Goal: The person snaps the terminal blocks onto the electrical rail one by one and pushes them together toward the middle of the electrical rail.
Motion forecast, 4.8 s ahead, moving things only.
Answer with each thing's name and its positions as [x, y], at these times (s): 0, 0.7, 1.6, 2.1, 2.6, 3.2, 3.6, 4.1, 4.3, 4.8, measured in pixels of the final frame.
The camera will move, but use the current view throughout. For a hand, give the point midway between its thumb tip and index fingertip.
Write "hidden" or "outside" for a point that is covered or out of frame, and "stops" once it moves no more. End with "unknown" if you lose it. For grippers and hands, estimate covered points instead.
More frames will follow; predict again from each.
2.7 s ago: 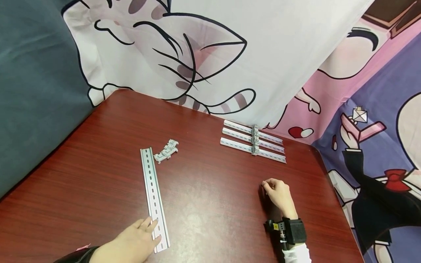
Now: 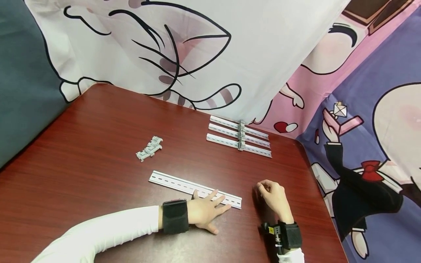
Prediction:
slotted metal DIN rail: [195, 190] [207, 175] [218, 163] [223, 161] [229, 162] [234, 165] stops
gray terminal block: [155, 142] [155, 142] [155, 142] [155, 142] [155, 142] [155, 142] [155, 142] [157, 146] [156, 144] [186, 149]
left hand: [220, 221] [231, 198] [239, 182] [244, 180] [251, 181] [223, 175] [169, 183] [140, 193] [142, 189] [168, 180]
right hand: [252, 185] [251, 187] [249, 191] [250, 192] [254, 196] [243, 192] [200, 168] [147, 151] [149, 153] [183, 151]

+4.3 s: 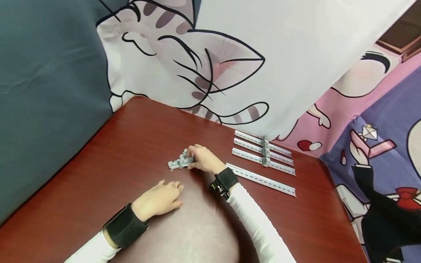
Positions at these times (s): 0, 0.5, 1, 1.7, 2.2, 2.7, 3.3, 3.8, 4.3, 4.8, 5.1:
gray terminal block: [187, 154] [216, 161] [233, 167] stops
gray terminal block: [176, 164] [176, 164] [176, 164] [176, 164] [176, 164] [176, 164] [176, 164] [176, 166] [184, 170] [208, 173] [236, 175]
left hand: [178, 196] [200, 190] [220, 174] [221, 177] [221, 178] [218, 187] [191, 200] [186, 225] [186, 226] [196, 209] [214, 181]
right hand: [182, 163] [214, 162] [230, 166] [226, 171] unknown

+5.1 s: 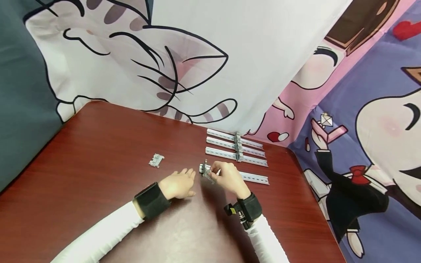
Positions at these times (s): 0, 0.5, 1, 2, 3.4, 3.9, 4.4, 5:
gray terminal block: [210, 176] [220, 174] [216, 171] stops
gray terminal block: [156, 160] [156, 160] [156, 160] [156, 160] [155, 160] [158, 162] [162, 173] [198, 172]
right hand: [204, 175] [217, 171] [214, 168] [210, 171] [144, 160] [147, 164] [157, 168] [194, 175]

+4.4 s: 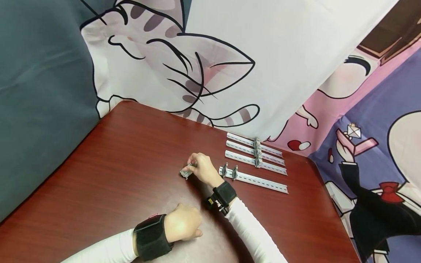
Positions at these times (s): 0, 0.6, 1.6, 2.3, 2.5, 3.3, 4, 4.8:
gray terminal block: [235, 172] [235, 172] [235, 172] [235, 172] [235, 172] [235, 172] [239, 170] [252, 172]
gray terminal block: [186, 172] [220, 174] [270, 180] [270, 179] [268, 178] [262, 176] stops
left hand: [191, 234] [201, 200] [215, 181] [217, 179] stops
right hand: [182, 167] [216, 176] [268, 181] [269, 181] [265, 181] [257, 179] [237, 172] [251, 175]

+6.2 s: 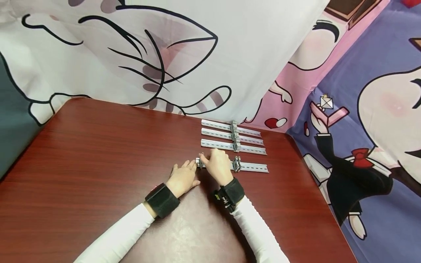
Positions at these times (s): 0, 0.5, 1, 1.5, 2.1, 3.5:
gray terminal block: [201, 161] [206, 160] [221, 161] [231, 161] [235, 161] hidden
right hand: [200, 160] [203, 163] [220, 164] [228, 165] [233, 164] unknown

